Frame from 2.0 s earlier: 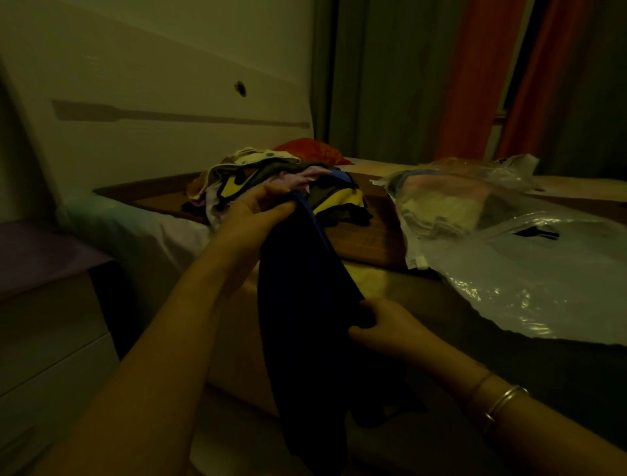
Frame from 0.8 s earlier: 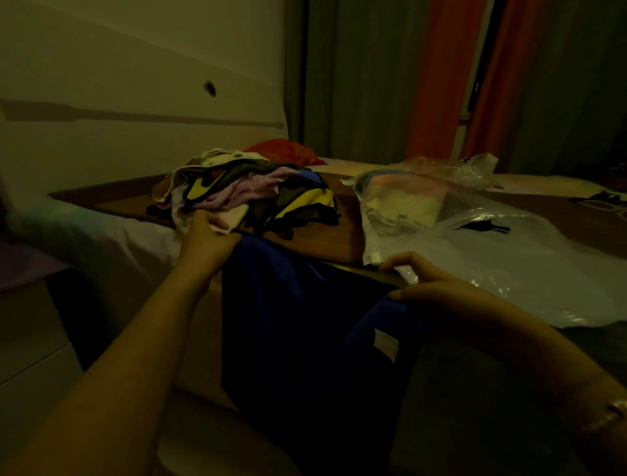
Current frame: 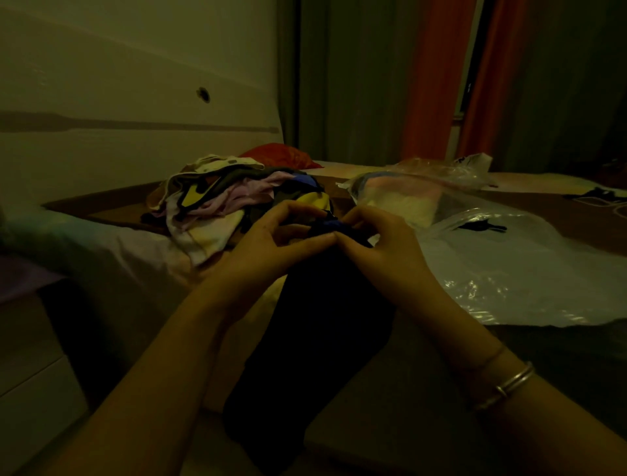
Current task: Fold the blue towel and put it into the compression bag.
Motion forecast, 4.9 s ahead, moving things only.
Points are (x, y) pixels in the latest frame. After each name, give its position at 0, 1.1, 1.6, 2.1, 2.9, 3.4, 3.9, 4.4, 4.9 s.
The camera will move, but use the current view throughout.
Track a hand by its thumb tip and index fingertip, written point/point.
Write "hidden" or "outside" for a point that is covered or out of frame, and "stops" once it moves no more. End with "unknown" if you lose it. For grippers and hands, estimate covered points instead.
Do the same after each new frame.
blue towel: (313, 329) (318, 319) (261, 310) (248, 304) (264, 320) (279, 313) (345, 275) (508, 259) (467, 294)
clear plastic compression bag: (475, 245) (475, 245) (475, 245) (475, 245) (475, 245) (475, 245) (475, 245) (475, 245) (547, 223)
left hand: (332, 238)/(328, 218) (273, 222)/(274, 212) (243, 188)/(239, 178) (181, 194)/(171, 188) (233, 242)/(241, 226) (249, 282)/(251, 255) (300, 182)/(288, 179) (421, 218)/(411, 228) (428, 236)/(428, 237)
right hand: (330, 230)/(333, 228) (365, 253)/(388, 243) (324, 277)/(318, 257) (277, 280)/(275, 267) (308, 254)/(317, 262) (310, 280)/(312, 255) (374, 231)/(366, 201) (555, 212)/(577, 198) (491, 253)/(478, 229)

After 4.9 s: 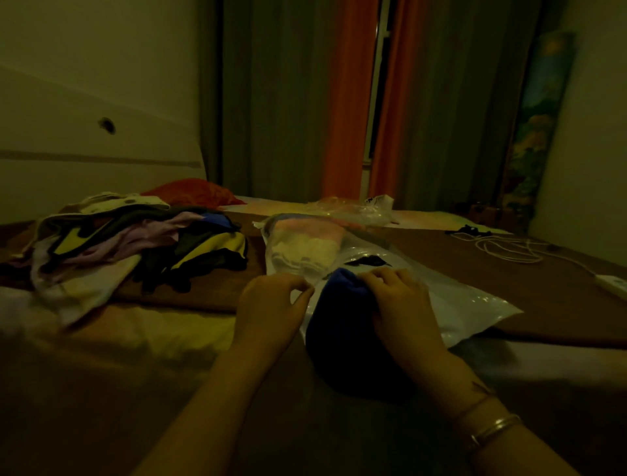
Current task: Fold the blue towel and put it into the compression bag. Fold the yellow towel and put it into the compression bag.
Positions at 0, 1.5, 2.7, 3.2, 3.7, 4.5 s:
blue towel: (351, 334) (295, 244) stops
yellow towel with black trim: (211, 251) (211, 251) (211, 251) (211, 251) (182, 255) (175, 325)
clear plastic compression bag: (397, 270) (386, 288) (387, 279) stops
left hand: (311, 283)/(313, 283) (282, 265)/(287, 277) (216, 302)/(219, 323) (112, 310)/(123, 319) (149, 302)/(152, 293) (146, 241)/(168, 241)
right hand: (365, 295)/(355, 273) (282, 264)/(292, 233) (284, 324)/(289, 315) (148, 278)/(153, 284) (194, 270)/(192, 271) (169, 247)/(178, 256)

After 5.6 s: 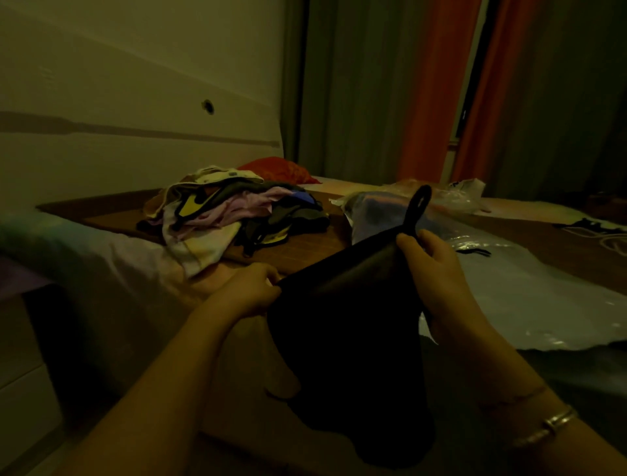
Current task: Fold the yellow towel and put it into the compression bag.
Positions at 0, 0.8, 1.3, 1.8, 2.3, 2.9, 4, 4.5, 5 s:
yellow towel with black trim: (353, 343) (341, 344) (350, 342) (332, 352) (339, 357) (310, 317) (319, 325) (319, 325) (293, 301)
left hand: (282, 288)/(281, 295) (329, 273)/(322, 266) (288, 281)/(291, 284) (335, 250)/(336, 245) (325, 251)/(333, 238) (258, 241)/(276, 238) (331, 239)/(331, 219) (343, 246)/(330, 211) (292, 215)/(278, 183)
right hand: (397, 232)/(385, 234) (344, 262)/(342, 266) (384, 237)/(379, 239) (348, 258)/(349, 270) (342, 261)/(336, 248) (367, 284)/(371, 281) (354, 237)/(347, 231) (368, 222)/(357, 228) (342, 262)/(337, 267)

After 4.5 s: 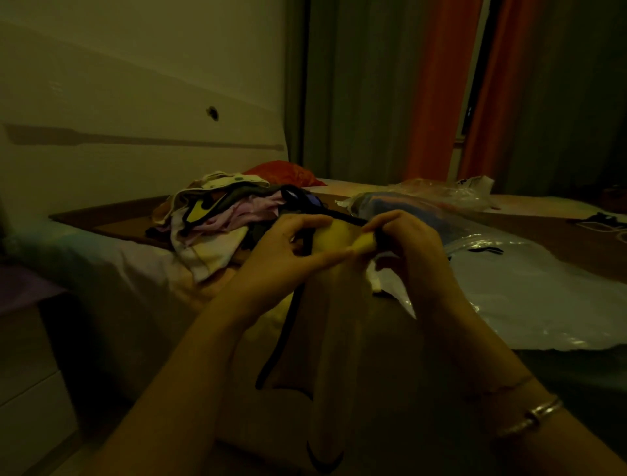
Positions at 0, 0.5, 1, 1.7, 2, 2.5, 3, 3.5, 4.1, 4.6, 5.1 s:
yellow towel with black trim: (328, 329) (302, 305) (322, 314) (316, 308) (320, 310) (421, 314) (465, 300) (454, 304) (458, 282) (429, 255) (409, 238)
clear plastic compression bag: (485, 272) (485, 272) (485, 272) (485, 272) (485, 272) (485, 272) (485, 272) (485, 272) (526, 269) (463, 260) (457, 256)
left hand: (351, 248)/(337, 213) (298, 217)/(283, 186) (295, 248)/(297, 253) (279, 293)/(281, 259) (284, 273)/(279, 268) (399, 268)/(394, 264) (433, 268)/(432, 271) (425, 271)/(443, 252) (385, 220)/(394, 245) (371, 237)/(362, 257) (368, 249)/(371, 256)
right hand: (375, 223)/(365, 229) (350, 265)/(345, 270) (377, 238)/(353, 245) (372, 249)/(358, 243) (374, 301)/(366, 275) (493, 270)/(497, 265) (526, 278)/(518, 272) (485, 288)/(492, 231) (461, 272)/(456, 256) unknown

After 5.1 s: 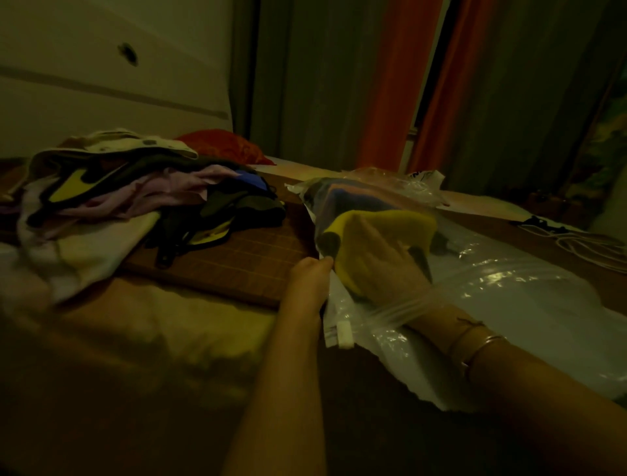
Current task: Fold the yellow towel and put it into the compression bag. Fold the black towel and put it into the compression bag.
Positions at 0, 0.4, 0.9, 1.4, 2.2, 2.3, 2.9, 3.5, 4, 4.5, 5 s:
black towel with yellow reverse: (243, 206) (243, 206) (243, 206) (243, 206) (243, 206) (236, 201) (234, 200) (329, 249) (353, 374) (363, 418) (350, 373)
clear plastic compression bag: (460, 285) (457, 283) (497, 296) (441, 260) stops
left hand: (329, 258)/(333, 268) (340, 273)/(343, 278) (340, 263)/(337, 292) (257, 261)/(267, 287) (69, 259)/(87, 252) (89, 262)/(107, 253) (194, 269)/(198, 244) (317, 336)/(329, 248) (328, 341)/(349, 325) (335, 320)/(318, 327) (259, 302)/(246, 331)
right hand: (350, 274)/(348, 233) (329, 256)/(344, 218) (370, 309)/(368, 263) (363, 321)/(383, 359) (202, 224)/(203, 207) (196, 217)/(199, 201) (239, 186)/(233, 181) (335, 188)/(312, 174) (460, 247)/(444, 234) (523, 271)/(510, 241) (526, 282)/(504, 271)

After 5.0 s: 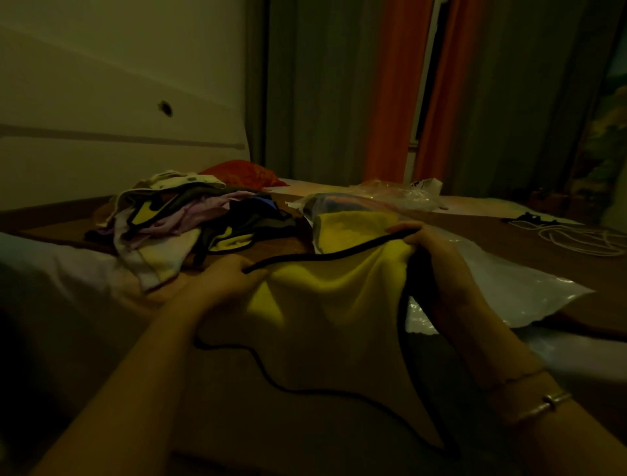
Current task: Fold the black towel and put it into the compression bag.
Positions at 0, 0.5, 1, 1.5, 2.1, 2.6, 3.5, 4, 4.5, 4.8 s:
black towel with yellow reverse: (333, 319) (274, 333) (287, 361) (310, 355) (274, 342) (265, 349) (246, 336) (277, 324) (263, 308) (290, 313)
left hand: (269, 268)/(263, 286) (297, 251)/(314, 244) (295, 261)/(293, 254) (296, 265)/(296, 260) (258, 247)/(252, 250) (246, 249)/(261, 247) (218, 226)/(229, 214) (251, 210)/(265, 199) (199, 197)/(210, 190) (224, 229)/(234, 245)
right hand: (405, 239)/(386, 233) (323, 250)/(317, 244) (293, 278)/(304, 269) (324, 261)/(339, 261) (271, 261)/(266, 260) (253, 248)/(251, 251) (288, 263)/(310, 286) (341, 266)/(354, 255) (301, 284)/(292, 271) (329, 233)/(315, 234)

